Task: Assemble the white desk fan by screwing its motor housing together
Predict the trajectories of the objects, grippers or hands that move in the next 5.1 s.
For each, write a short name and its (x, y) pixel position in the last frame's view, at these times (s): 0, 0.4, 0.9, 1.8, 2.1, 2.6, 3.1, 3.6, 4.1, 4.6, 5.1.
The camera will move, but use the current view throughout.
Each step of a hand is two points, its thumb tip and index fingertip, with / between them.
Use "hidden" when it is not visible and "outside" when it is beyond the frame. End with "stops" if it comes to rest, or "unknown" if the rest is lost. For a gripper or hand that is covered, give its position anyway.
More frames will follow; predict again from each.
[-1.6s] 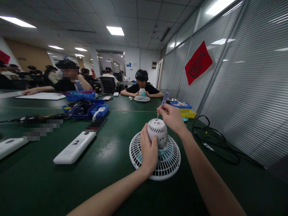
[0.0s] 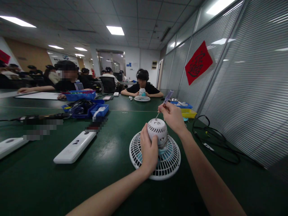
small screwdriver with translucent purple handle: (164, 103) (163, 104) (164, 103) (163, 104) (164, 104) (160, 104) (158, 105) (161, 104) stops
right hand: (159, 106)/(158, 110) (159, 107)/(158, 111) (158, 107)/(158, 111) (157, 107)/(159, 111) (158, 107)/(160, 111) (156, 108)/(158, 113) (155, 110)/(155, 112) (157, 110)/(156, 112) stops

